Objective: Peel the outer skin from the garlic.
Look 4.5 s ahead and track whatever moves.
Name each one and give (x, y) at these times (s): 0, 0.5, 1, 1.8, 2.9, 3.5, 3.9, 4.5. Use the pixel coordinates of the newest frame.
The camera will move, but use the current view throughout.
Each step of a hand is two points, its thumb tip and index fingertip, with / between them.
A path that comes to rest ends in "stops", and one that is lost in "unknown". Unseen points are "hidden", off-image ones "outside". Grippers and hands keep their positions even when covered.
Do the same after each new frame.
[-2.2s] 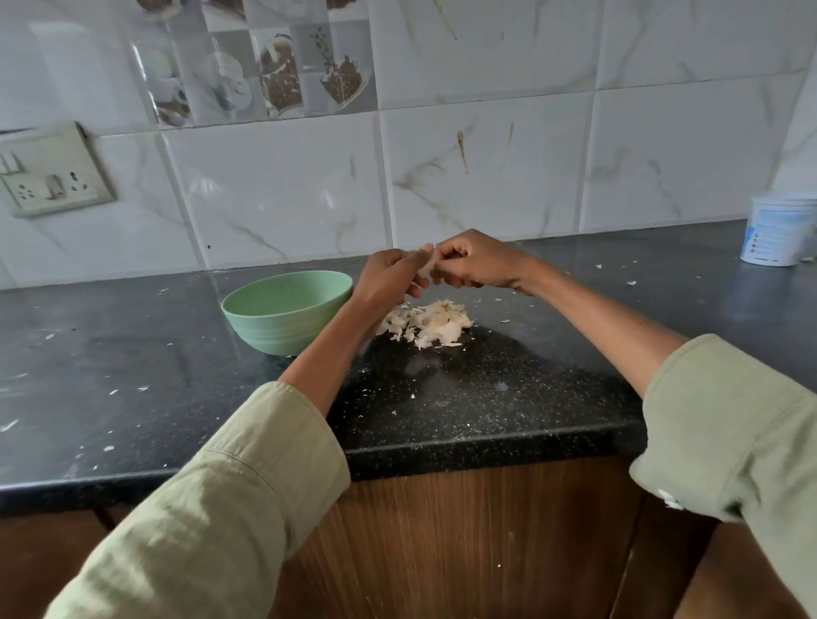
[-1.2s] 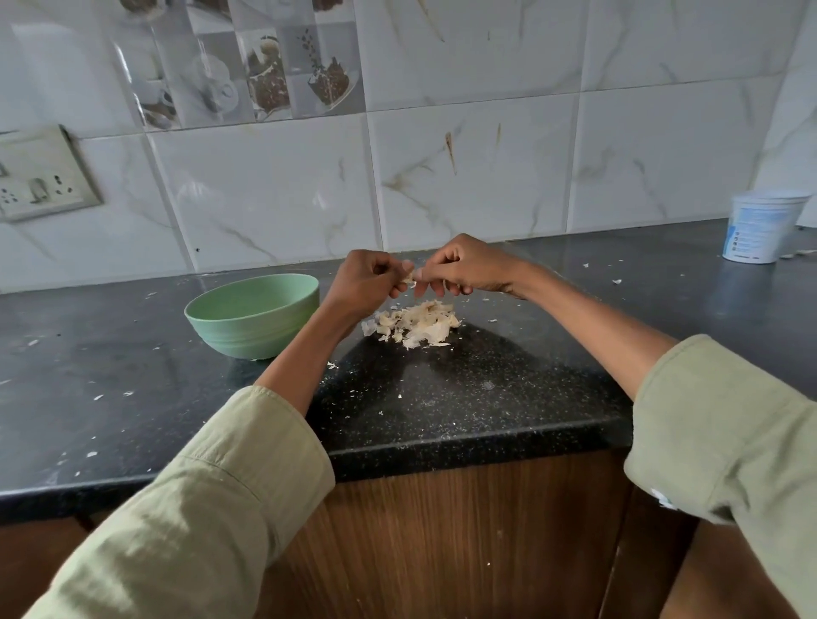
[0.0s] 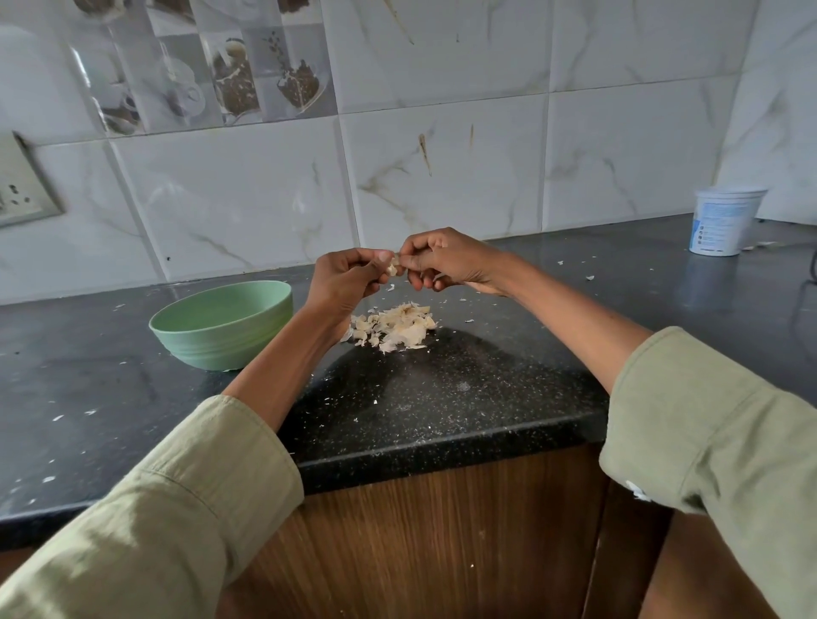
garlic clove: (392, 267) (382, 265) (350, 282) (396, 268) (385, 268) (382, 262) (386, 267) (388, 259)
left hand: (390, 258)/(390, 264) (375, 257)/(384, 265) (351, 289)/(348, 276) (399, 258)/(400, 284) (380, 254)/(385, 292) (380, 247)/(392, 287) (387, 252)/(391, 290) (382, 241)/(387, 282)
right hand: (400, 263)/(402, 274) (404, 261)/(404, 275) (392, 272)/(397, 285) (402, 264)/(404, 278) (382, 279)/(393, 285) (388, 267)/(398, 287) (392, 273)/(400, 293) (390, 261)/(400, 281)

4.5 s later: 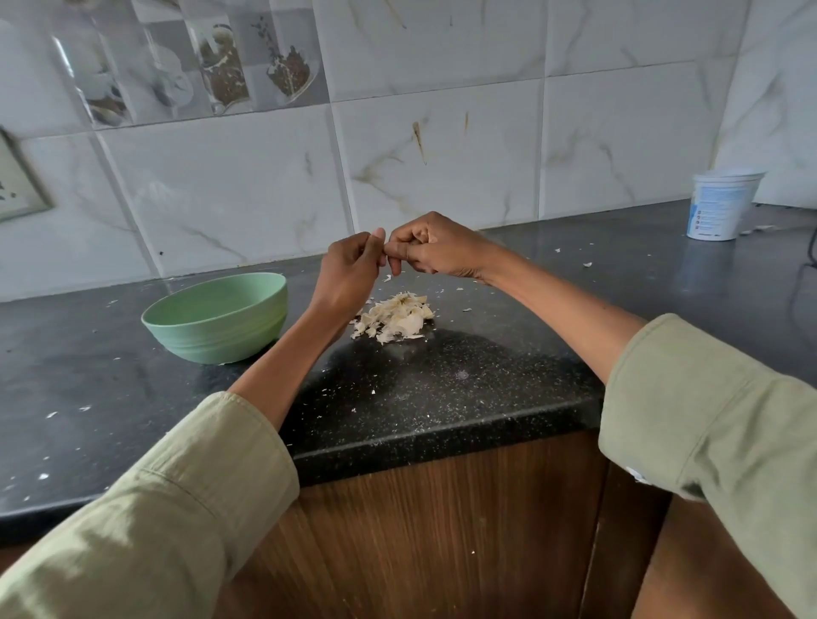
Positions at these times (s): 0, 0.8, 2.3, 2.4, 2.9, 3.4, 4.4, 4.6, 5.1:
left hand: (377, 230)/(383, 272) (378, 242)/(387, 277) (370, 262)/(382, 275) (371, 263)/(383, 273) (377, 232)/(381, 260) (390, 247)/(389, 249) (363, 264)/(382, 262) (368, 265)/(384, 267) (377, 246)/(386, 258)
right hand: (386, 250)/(396, 271) (385, 257)/(397, 279) (384, 259)/(387, 253) (388, 258)/(395, 257) (385, 245)/(389, 258) (403, 240)/(403, 245) (384, 260)/(399, 266) (387, 261)/(395, 258) (391, 248)/(399, 245)

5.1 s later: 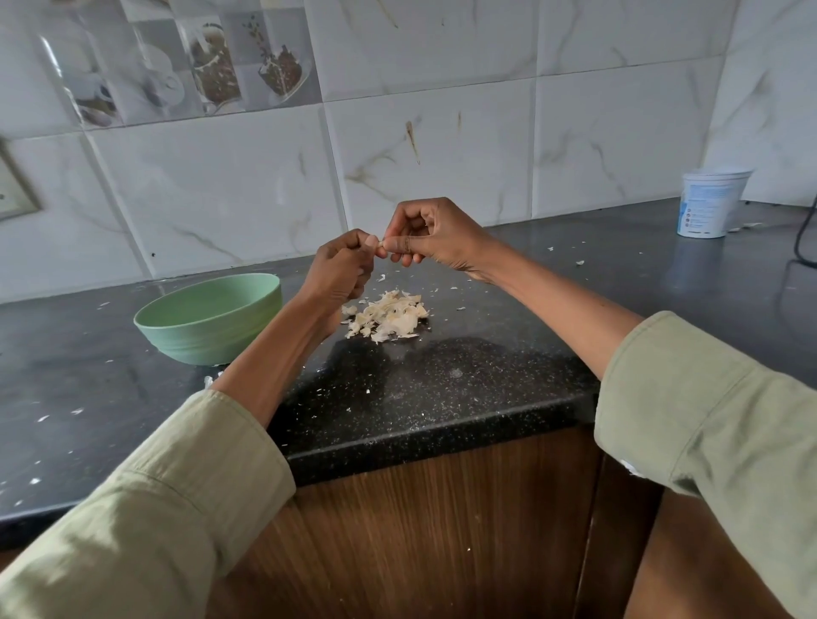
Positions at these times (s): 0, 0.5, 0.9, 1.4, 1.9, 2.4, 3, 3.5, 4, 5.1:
garlic clove: (380, 245) (380, 238) (385, 225) (386, 225) (388, 230) (388, 231) (380, 234) (376, 235) (384, 237) (384, 236)
left hand: (370, 246)/(380, 258) (374, 240)/(381, 247) (380, 222)/(383, 222) (381, 220)/(378, 221) (389, 228)/(379, 225) (384, 228)/(379, 230) (350, 227)/(370, 252) (367, 225)/(375, 254) (370, 225)/(381, 255) (375, 238)/(383, 253)
right hand: (385, 247)/(393, 244) (387, 237)/(392, 236) (390, 231)/(390, 231) (390, 230)/(390, 229) (393, 235)/(393, 232) (389, 233)/(392, 233) (386, 235)/(384, 235) (379, 236)/(387, 245) (386, 230)/(384, 243) (388, 225)/(404, 243)

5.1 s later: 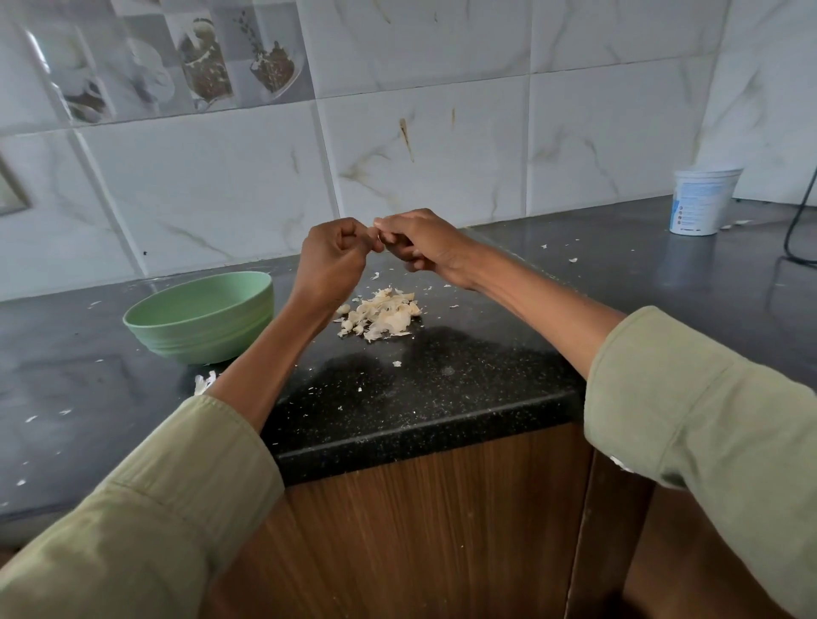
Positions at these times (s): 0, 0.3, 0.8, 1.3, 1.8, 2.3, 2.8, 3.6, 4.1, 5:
garlic clove: (377, 234) (386, 222) (374, 226) (364, 232) (377, 235) (368, 230) hidden hidden (355, 270) (447, 297)
left hand: (368, 235)/(376, 251) (392, 250)/(376, 237) (374, 235)/(376, 243) (349, 238)/(363, 239) (376, 232)/(365, 232) (374, 227)/(358, 234) (305, 231)/(291, 249) (352, 241)/(357, 242) (343, 236)/(373, 243) (424, 263)/(425, 265)
right hand: (380, 222)/(397, 241) (386, 218)/(405, 239) (374, 219)/(394, 250) (374, 225)/(375, 251) (382, 226)/(378, 252) (371, 229)/(382, 254) (349, 217)/(349, 282) (382, 252)/(378, 239) (375, 280)/(371, 254) (448, 288)/(446, 288)

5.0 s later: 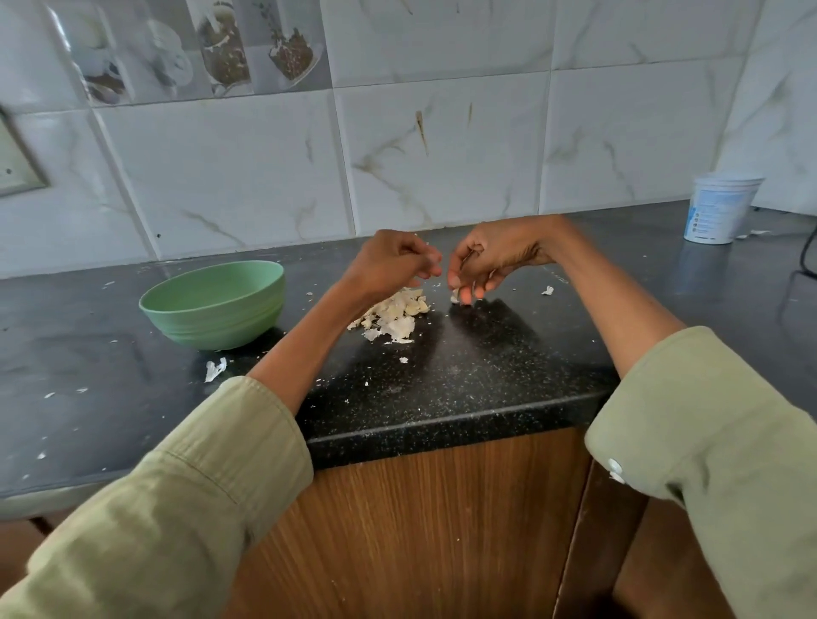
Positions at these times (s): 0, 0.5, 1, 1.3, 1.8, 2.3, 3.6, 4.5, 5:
garlic clove: (456, 295) (458, 282) (456, 284) (426, 274) (421, 270) (417, 269) (415, 267) (426, 289) (425, 290)
left hand: (434, 260)/(435, 262) (455, 303)/(442, 294) (441, 273)/(435, 285) (383, 251)/(397, 268) (412, 266)/(403, 278) (415, 270)/(406, 270) (406, 262)/(410, 274) (371, 221)/(390, 268) (420, 291)/(356, 269)
right hand: (457, 286)/(454, 286) (459, 276)/(453, 280) (455, 278)/(451, 283) (421, 279)/(424, 275) (428, 269)/(427, 265) (418, 276)/(422, 266) (420, 276)/(419, 270) (426, 291)/(423, 287) (431, 285)/(429, 281)

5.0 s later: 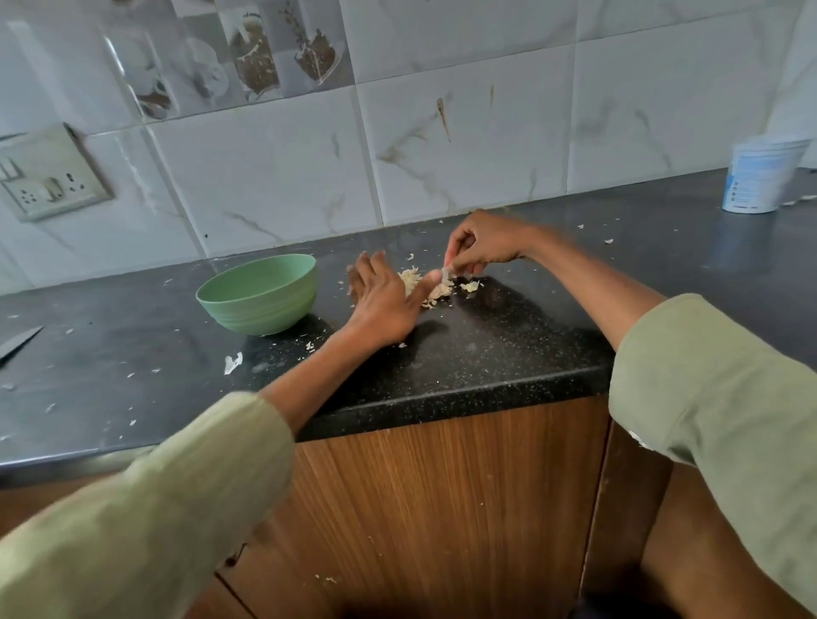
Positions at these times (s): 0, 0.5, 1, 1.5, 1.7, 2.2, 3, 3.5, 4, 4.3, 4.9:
garlic clove: (447, 274) (448, 260) (440, 260) (452, 268) (439, 238) (438, 230) (453, 271) (430, 247) (423, 247) (423, 243) (427, 237)
left hand: (440, 275)/(381, 257) (399, 213)/(426, 260) (440, 266)/(436, 264) (397, 214)/(429, 255) (401, 222)/(426, 258) (402, 228)/(424, 257) (413, 237)/(426, 260) (429, 249)/(427, 252) (423, 242)/(420, 248) (419, 239)/(420, 247) (430, 243)/(424, 245)
right hand: (453, 269)/(450, 266) (448, 262)/(449, 258) (446, 264)/(444, 259) (450, 269)/(455, 264) (443, 240)/(446, 233) (442, 231)/(445, 228) (457, 278)/(456, 273) (437, 252)/(435, 243) (428, 252)/(432, 242) (428, 248)/(430, 238) (429, 240)/(428, 233)

